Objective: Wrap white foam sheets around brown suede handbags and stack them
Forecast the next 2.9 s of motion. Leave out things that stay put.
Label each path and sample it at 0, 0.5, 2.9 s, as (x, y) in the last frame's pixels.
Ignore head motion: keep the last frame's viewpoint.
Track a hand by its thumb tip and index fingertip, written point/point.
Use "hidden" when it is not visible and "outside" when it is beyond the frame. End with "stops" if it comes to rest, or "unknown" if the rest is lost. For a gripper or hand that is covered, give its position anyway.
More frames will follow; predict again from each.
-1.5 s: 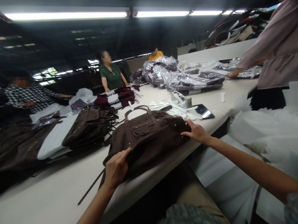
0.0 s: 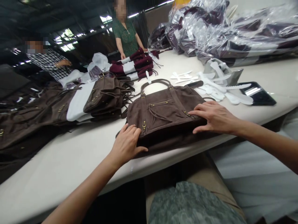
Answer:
left hand: (146, 148)/(140, 135) (139, 135)/(143, 137) (146, 132)/(151, 122)
right hand: (192, 130)/(189, 113) (195, 113)/(187, 113) (200, 109)/(208, 97)

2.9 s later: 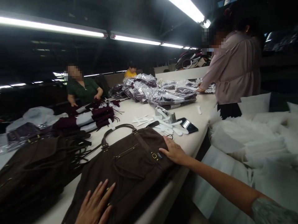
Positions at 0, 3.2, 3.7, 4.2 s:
brown suede handbag: (126, 177) (120, 180) (119, 184) (117, 184)
white foam sheet: hidden outside (169, 220) (196, 209)
left hand: (107, 206)/(113, 186) (108, 210)/(115, 190) (123, 215)/(129, 196) (129, 207)/(143, 185)
right hand: (160, 148)/(162, 135) (161, 214)/(176, 209) (163, 199)/(165, 204) (185, 179)/(187, 192)

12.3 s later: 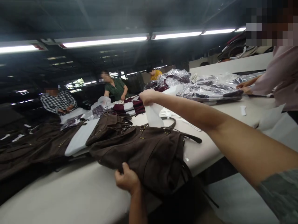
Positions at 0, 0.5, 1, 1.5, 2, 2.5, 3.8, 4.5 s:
brown suede handbag: (142, 156) (154, 156) (167, 154) (172, 151) (163, 148) stops
white foam sheet: (155, 113) (157, 167) (176, 156) (178, 157) (169, 149) (168, 141) (170, 148) (163, 146)
left hand: (125, 165)/(126, 168) (154, 174)/(155, 173) (181, 170)/(183, 166) (156, 150)/(164, 136) (157, 148)/(160, 140) (161, 140)/(169, 137) (172, 152)/(173, 146) (165, 161)/(171, 160)
right hand: (150, 107)/(146, 104) (151, 169)/(146, 146) (190, 174)/(182, 172) (196, 173)/(188, 169) (186, 153)/(180, 152) (194, 178)/(186, 175) (180, 149)/(181, 153) (157, 135)/(162, 139)

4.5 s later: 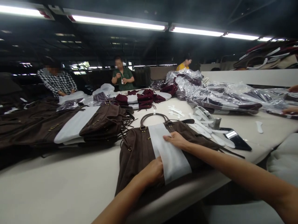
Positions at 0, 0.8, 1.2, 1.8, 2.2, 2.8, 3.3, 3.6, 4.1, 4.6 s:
left hand: (169, 171)/(176, 171) (163, 168)/(166, 165) (159, 168)/(162, 175) (166, 172)/(170, 173) (162, 157)/(159, 167) (160, 161)/(158, 170) (160, 161)/(157, 170) (159, 163)/(159, 168) (166, 149)/(166, 147) (165, 148)/(161, 141)
right hand: (163, 138)/(168, 143) (166, 135)/(167, 142) (164, 133)/(164, 141) (161, 136)/(163, 139) (163, 138)/(165, 140) (166, 135)/(165, 138) (166, 139)/(168, 142) (168, 137)/(167, 140) (166, 139)/(167, 135) (165, 140)/(161, 135)

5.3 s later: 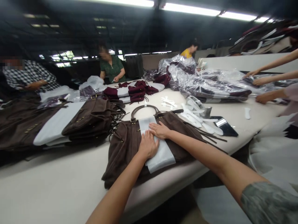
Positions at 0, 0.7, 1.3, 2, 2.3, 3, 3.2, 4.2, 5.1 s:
piece of clear tape: hidden hidden hidden (212, 111) (215, 115) (150, 125) (149, 126) (151, 132) hidden
right hand: (149, 131)/(147, 127) (207, 100)/(207, 101) (202, 107)/(206, 107) (210, 111)/(213, 114) (215, 116)/(217, 119) (151, 122)/(152, 122) (150, 122)/(151, 122) (151, 133)/(156, 132) (151, 133)/(149, 126)

